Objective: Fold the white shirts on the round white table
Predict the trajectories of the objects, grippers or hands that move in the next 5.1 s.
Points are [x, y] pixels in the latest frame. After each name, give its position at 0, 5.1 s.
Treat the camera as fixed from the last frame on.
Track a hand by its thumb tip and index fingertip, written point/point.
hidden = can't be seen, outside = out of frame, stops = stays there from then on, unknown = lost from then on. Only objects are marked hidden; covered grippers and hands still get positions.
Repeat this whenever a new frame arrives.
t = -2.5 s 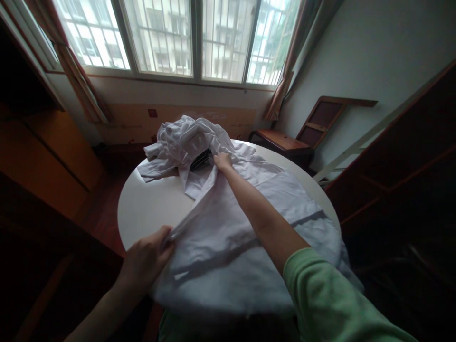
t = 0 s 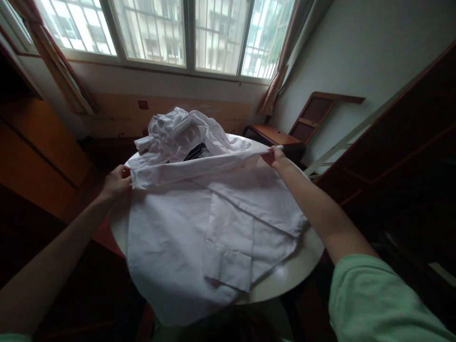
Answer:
white shirt: [214, 217] [221, 226]
right hand: [267, 151]/[264, 154] [289, 173]/[287, 177]

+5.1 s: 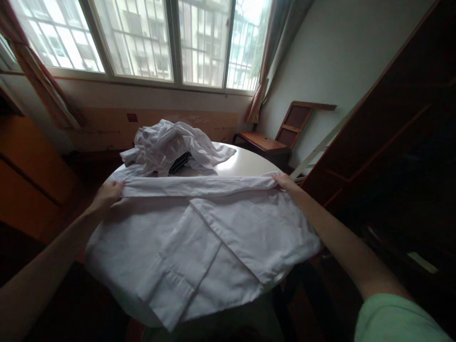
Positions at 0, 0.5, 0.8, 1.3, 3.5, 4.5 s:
right hand: [271, 176]/[270, 180] [272, 178]/[275, 179] [271, 176]/[276, 170] [211, 189]/[210, 181] [263, 185]/[262, 181] [207, 186]/[207, 179]

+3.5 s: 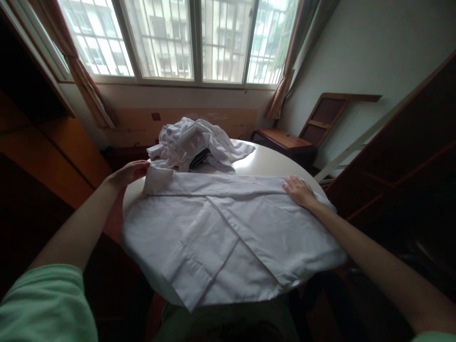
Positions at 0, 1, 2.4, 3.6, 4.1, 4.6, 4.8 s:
white shirt: hidden [225, 230] [222, 217] [227, 211] [225, 197] stops
right hand: [284, 186]/[283, 181] [225, 183]/[225, 177] [307, 170]/[308, 166] [315, 240]/[312, 245] [292, 195]/[294, 201] [306, 199]/[310, 205] [311, 199]/[317, 204]

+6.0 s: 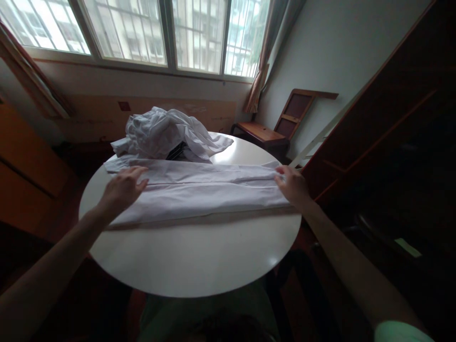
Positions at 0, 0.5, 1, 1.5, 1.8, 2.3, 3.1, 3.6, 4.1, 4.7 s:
left hand: [148, 179]/[149, 170] [203, 190]/[203, 181] [150, 188]/[147, 178] [149, 188]/[145, 178] [149, 188]/[146, 179] [132, 183]/[129, 174] [132, 163]/[126, 155] [130, 168]/[128, 167] [125, 175]/[124, 173] [121, 178]/[120, 175]
right hand: [274, 175]/[273, 172] [209, 191]/[207, 182] [212, 192]/[212, 182] [271, 196]/[268, 185] [279, 195]/[279, 186] [274, 175]/[278, 178] [274, 167]/[275, 164] [276, 170]/[277, 167] [278, 175]/[282, 172] [282, 176]/[285, 173]

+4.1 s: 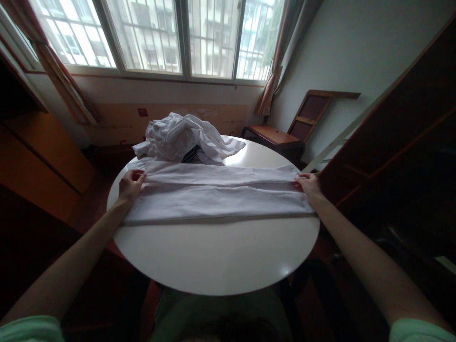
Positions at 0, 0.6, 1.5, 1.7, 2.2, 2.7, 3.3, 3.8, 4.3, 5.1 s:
white shirt: [217, 192] [218, 192] [217, 193] [218, 193] [219, 193] [219, 193] [219, 193] [219, 196] [223, 204] [225, 202]
left hand: [146, 176]/[144, 174] [142, 179]/[141, 175] [148, 182]/[149, 180] [148, 184]/[147, 179] [220, 172]/[222, 164] [177, 175]/[175, 167] [165, 176]/[162, 169] [158, 180]/[148, 173] [161, 208]/[156, 190] [155, 220]/[163, 219]
right hand: [294, 179]/[298, 175] [297, 180]/[301, 176] [296, 182]/[296, 182] [296, 186]/[296, 184] [220, 173]/[216, 166] [241, 177]/[242, 170] [281, 175]/[292, 171] unknown

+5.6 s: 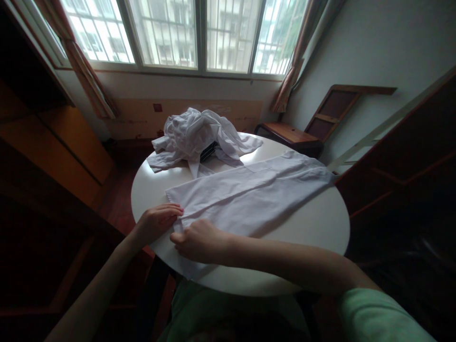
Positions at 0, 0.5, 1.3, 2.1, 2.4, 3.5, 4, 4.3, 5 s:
white shirt: [244, 199] [244, 198] [241, 205] [267, 201] [267, 203] stops
left hand: [177, 216]/[183, 216] [175, 219]/[181, 219] [189, 234]/[200, 233] [229, 265]/[242, 240] [239, 267]/[251, 256] [250, 261]/[258, 263] [254, 260]/[264, 259] stops
right hand: [180, 243]/[180, 244] [175, 262]/[181, 258] unknown

